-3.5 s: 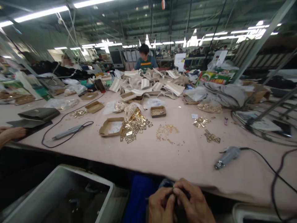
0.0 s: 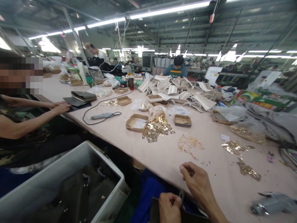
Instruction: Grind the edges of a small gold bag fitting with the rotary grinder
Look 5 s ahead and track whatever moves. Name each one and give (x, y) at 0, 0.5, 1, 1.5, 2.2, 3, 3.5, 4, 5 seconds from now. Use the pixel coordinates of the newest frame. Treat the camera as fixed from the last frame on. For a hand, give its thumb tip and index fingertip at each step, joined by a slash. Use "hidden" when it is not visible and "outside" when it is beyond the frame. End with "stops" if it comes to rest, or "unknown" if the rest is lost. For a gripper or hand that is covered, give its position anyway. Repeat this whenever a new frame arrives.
small gold bag fitting: (181, 196) (180, 194) (179, 192) (180, 191) (179, 190) (180, 193) (180, 195) (181, 195) (185, 198)
dark olive bag with clasp: (186, 217) (169, 211) (154, 206) outside outside outside outside outside outside
right hand: (180, 166)/(180, 170) (153, 142)/(152, 141) (162, 149)/(159, 150) (179, 166)/(173, 160) (183, 168)/(180, 168) (182, 186)/(180, 185) (182, 187)/(181, 187) (182, 188)/(181, 189) (187, 191)/(184, 195)

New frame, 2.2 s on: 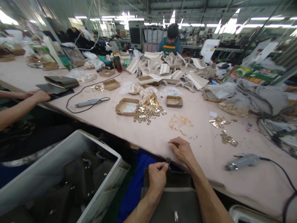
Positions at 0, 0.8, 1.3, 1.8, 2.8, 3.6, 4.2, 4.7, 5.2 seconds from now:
small gold bag fitting: (168, 162) (169, 164) (169, 166) (169, 166) (172, 168) (172, 170) stops
dark olive bag with clasp: (173, 199) (172, 210) (172, 212) (173, 214) (174, 212) (174, 213) (174, 215) (173, 217) (174, 213)
left hand: (167, 164)/(171, 166) (169, 166)/(172, 163) (168, 168)/(173, 165) (170, 168)/(171, 165) (172, 169)/(175, 168) (173, 171)/(175, 170) (173, 171)/(174, 168) (173, 173)/(175, 172) (173, 172)/(175, 171)
right hand: (171, 144)/(169, 144) (170, 159)/(169, 159) (170, 160)/(169, 160) (170, 160)/(170, 161) (174, 162)/(171, 165) (175, 171)/(172, 170) (173, 171)/(170, 166) (172, 174)/(170, 171) (172, 168)/(169, 166)

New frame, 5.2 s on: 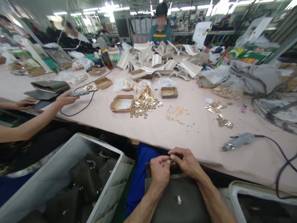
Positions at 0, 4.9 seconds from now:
grey corded rotary tool: (239, 141) (214, 115)
small gold bag fitting: (171, 159) (170, 153)
dark olive bag with clasp: (175, 197) (183, 166)
left hand: (172, 160)/(174, 160) (172, 153)/(173, 158)
right hand: (171, 157)/(168, 155) (214, 106)/(216, 108)

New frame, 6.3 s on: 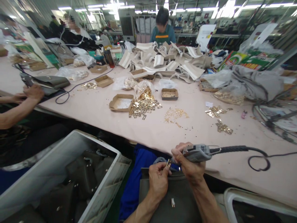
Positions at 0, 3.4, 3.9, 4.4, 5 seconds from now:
grey corded rotary tool: (193, 154) (200, 115) (200, 115) (213, 115) (199, 153)
small gold bag fitting: (168, 164) hidden hidden (166, 154) (166, 158)
dark olive bag with clasp: (173, 198) hidden hidden (179, 168) (173, 197)
right hand: (174, 150)/(178, 154) (199, 111)/(202, 112) (198, 111)/(202, 112) (211, 111)/(213, 109) (188, 150)/(192, 144)

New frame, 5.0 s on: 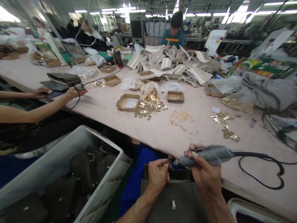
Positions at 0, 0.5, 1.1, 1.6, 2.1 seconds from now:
grey corded rotary tool: (206, 157) (202, 158) (197, 164) (181, 162) (189, 162)
left hand: (169, 163)/(172, 164) (168, 163)/(172, 163) (170, 163)/(173, 162) (170, 164)/(172, 172) (172, 165)/(173, 168)
right hand: (194, 153)/(198, 147) (189, 154)/(196, 149) (182, 159)/(186, 154) (165, 163)/(166, 164) (170, 169)/(172, 166)

